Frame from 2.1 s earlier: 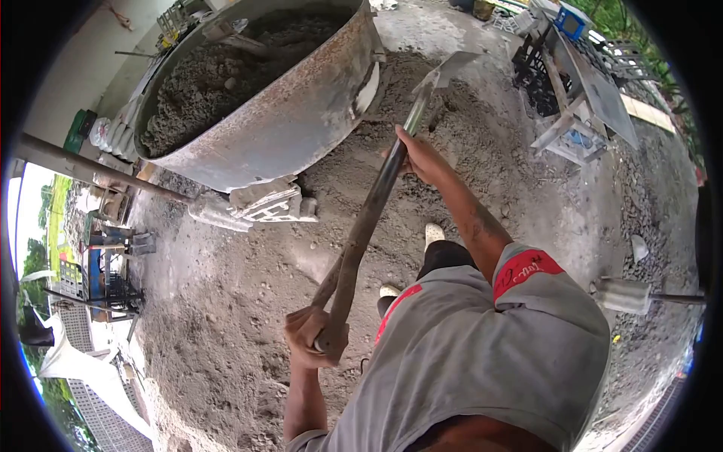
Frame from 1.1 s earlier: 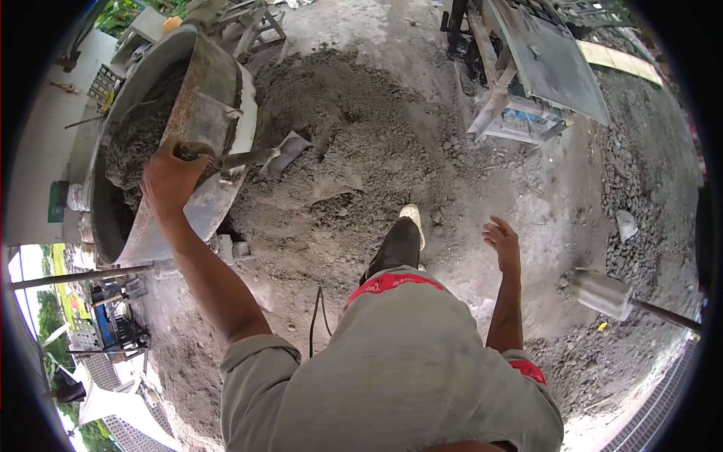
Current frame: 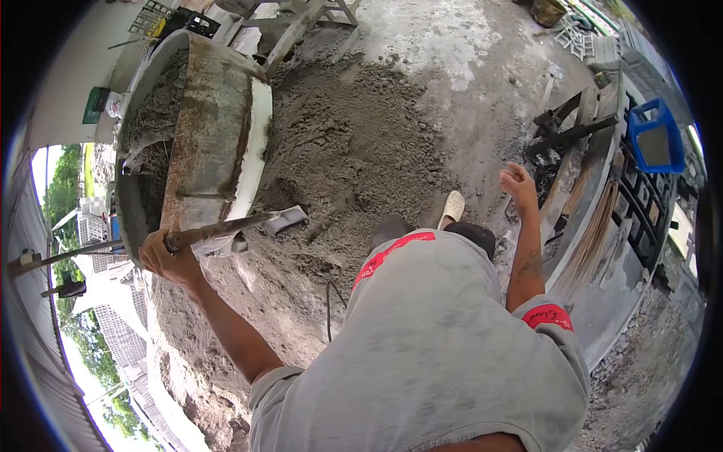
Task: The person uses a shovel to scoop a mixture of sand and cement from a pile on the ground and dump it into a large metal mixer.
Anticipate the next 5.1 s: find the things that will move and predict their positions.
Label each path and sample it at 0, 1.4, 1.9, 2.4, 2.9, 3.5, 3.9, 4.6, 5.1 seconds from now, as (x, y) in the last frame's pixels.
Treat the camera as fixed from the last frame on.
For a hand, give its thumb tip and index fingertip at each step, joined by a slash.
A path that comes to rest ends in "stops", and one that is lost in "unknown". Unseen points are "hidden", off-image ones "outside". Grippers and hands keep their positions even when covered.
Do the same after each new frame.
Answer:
metal shovel with D-handle: (232, 226) outside outside (401, 19) (350, 35) (361, 21) (323, 8) (326, 17) (406, 8)
left hand: (175, 223)/(168, 230) outside outside outside outside outside outside outside outside
right hand: (502, 175)/(507, 166) outside/(359, 2) (355, 15)/(359, 16) (413, 19)/(411, 19) (352, 48)/(353, 48) (372, 24)/(370, 25) (324, 8)/(323, 7) (317, 20)/(318, 21) (414, 9)/(412, 8)

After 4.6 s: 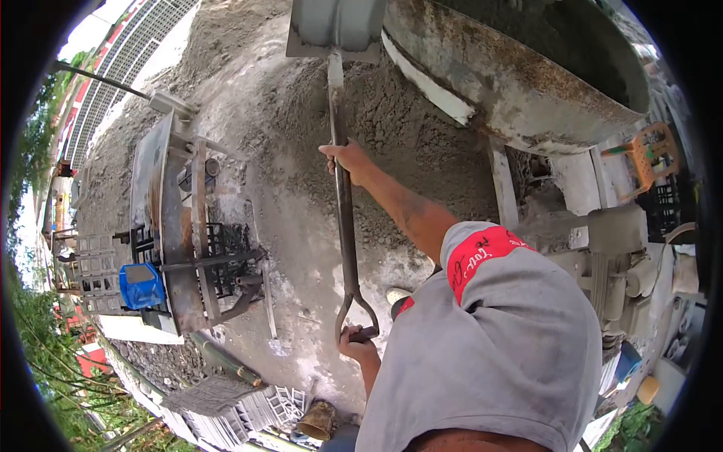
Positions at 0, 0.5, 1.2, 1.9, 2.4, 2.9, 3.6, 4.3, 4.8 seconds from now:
metal shovel with D-handle: (341, 169) (385, 305) (400, 240) (336, 53) (337, 221) (414, 278) (398, 263) (401, 273) (344, 153)
left hand: (348, 331)/(349, 329) (370, 427)/(369, 427) (389, 370)/(392, 370) (298, 259)/(294, 275) (326, 359)/(326, 363) (356, 355)/(352, 355) (375, 358)/(373, 360) (396, 394)/(397, 396) (357, 362)/(356, 363)
right hand: (324, 148)/(331, 152) (375, 308)/(379, 310) (388, 240)/(392, 243) (329, 11)/(333, 16) (323, 210)/(330, 213) (416, 271)/(417, 275) (392, 257)/(395, 259) (392, 276)/(398, 277) (324, 141)/(334, 137)

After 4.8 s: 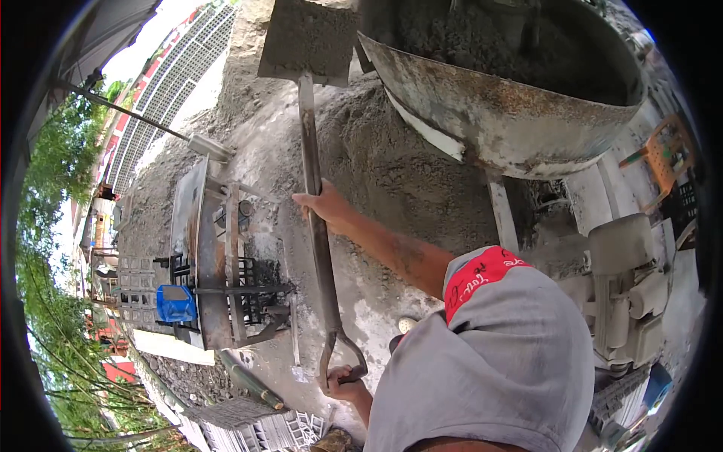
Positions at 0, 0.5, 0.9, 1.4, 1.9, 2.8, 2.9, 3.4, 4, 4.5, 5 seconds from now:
metal shovel with D-handle: (315, 203) (327, 153) (253, 183) (303, 244) (303, 229) (253, 194) (236, 179) (181, 114) (243, 108) (266, 90) (260, 43)
left hand: (333, 374)/(333, 376) (377, 338)/(369, 347) (290, 304)/(283, 314) (287, 269)/(287, 259) (306, 261)/(302, 267) (229, 212)/(230, 208) (216, 196)/(217, 192) (172, 131)/(168, 127) (194, 116)/(194, 110) (228, 76)/(229, 73) (232, 30)/(232, 29)
right hand: (296, 196)/(306, 192) (308, 147)/(314, 142) (274, 225)/(273, 212) (467, 42)/(487, 39) (482, 35)/(509, 37) (489, 45)/(503, 46) (462, 37)/(477, 34) (271, 120)/(281, 126) (279, 113)/(279, 116) (301, 106)/(299, 107) (287, 58)/(286, 60)

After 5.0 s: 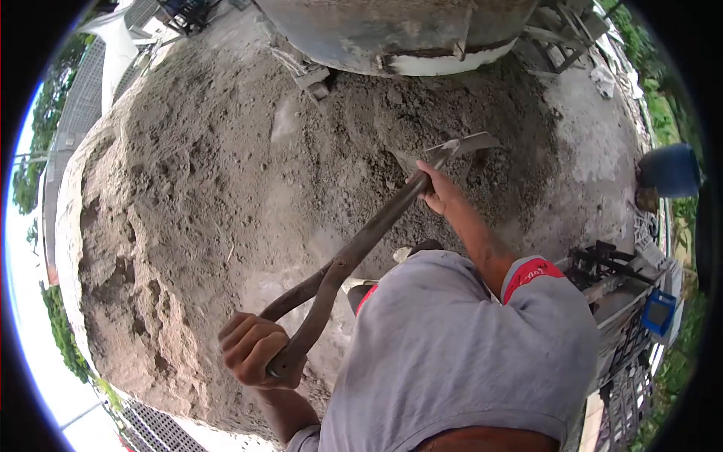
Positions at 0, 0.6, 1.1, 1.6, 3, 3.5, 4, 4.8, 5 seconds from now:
metal shovel with D-handle: (404, 198) (339, 158) (317, 112) (265, 120) (275, 145) (320, 90) (306, 134) (315, 97) (307, 103)
left hand: (294, 337)/(283, 343) (268, 220)/(262, 213) (220, 150)/(214, 142) (164, 140)/(163, 142) (182, 165)/(181, 165) (235, 91)/(232, 95) (221, 151)/(217, 149) (229, 101)/(226, 104) (223, 117)/(222, 117)
right hand: (423, 160)/(418, 171) (355, 157)/(345, 165) (345, 112)/(344, 116) (272, 120)/(270, 124) (293, 142)/(290, 147) (336, 87)/(335, 89) (347, 139)/(343, 144) (315, 98)/(314, 100) (324, 99)/(323, 102)

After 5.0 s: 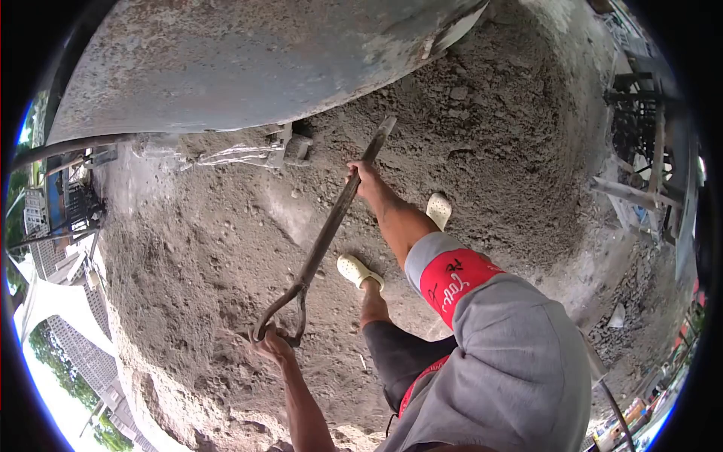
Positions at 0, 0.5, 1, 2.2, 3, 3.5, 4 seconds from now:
metal shovel with D-handle: (350, 190) (473, 272) (312, 295) (432, 279) (402, 187) (477, 278) hidden
left hand: (269, 323)/(268, 326) (362, 396)/(352, 387) (259, 419)/(263, 416) (331, 411)/(330, 412) (316, 334)/(315, 338) (358, 401)/(350, 399) unknown
right hand: (350, 160)/(353, 164) (496, 211)/(498, 227) (300, 285)/(303, 290) (429, 248)/(433, 257) (395, 156)/(402, 162) (500, 219)/(501, 236) unknown

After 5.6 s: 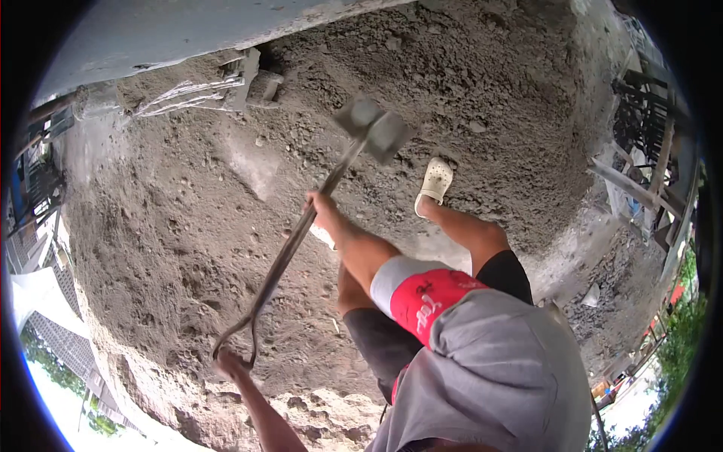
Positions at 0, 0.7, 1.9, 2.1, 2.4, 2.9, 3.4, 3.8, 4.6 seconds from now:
metal shovel with D-handle: (314, 209) (522, 256) (281, 253) (311, 262) (374, 323) (241, 279) (371, 212) (487, 313) (319, 217)
left hand: (222, 347)/(229, 357) (383, 423)/(378, 423) (226, 364)/(222, 364) (243, 376)/(239, 379) (274, 407)/(266, 400) (187, 402)/(188, 404) (239, 339)/(237, 342) (333, 399)/(327, 397) (221, 300)/(223, 304)
right hand: (305, 193)/(307, 197) (539, 183)/(538, 201) (288, 218)/(293, 222) (332, 211)/(342, 220) (453, 241)/(448, 254) (227, 276)/(230, 278) (372, 182)/(376, 189) (525, 255)/(520, 269) (325, 193)/(325, 198)

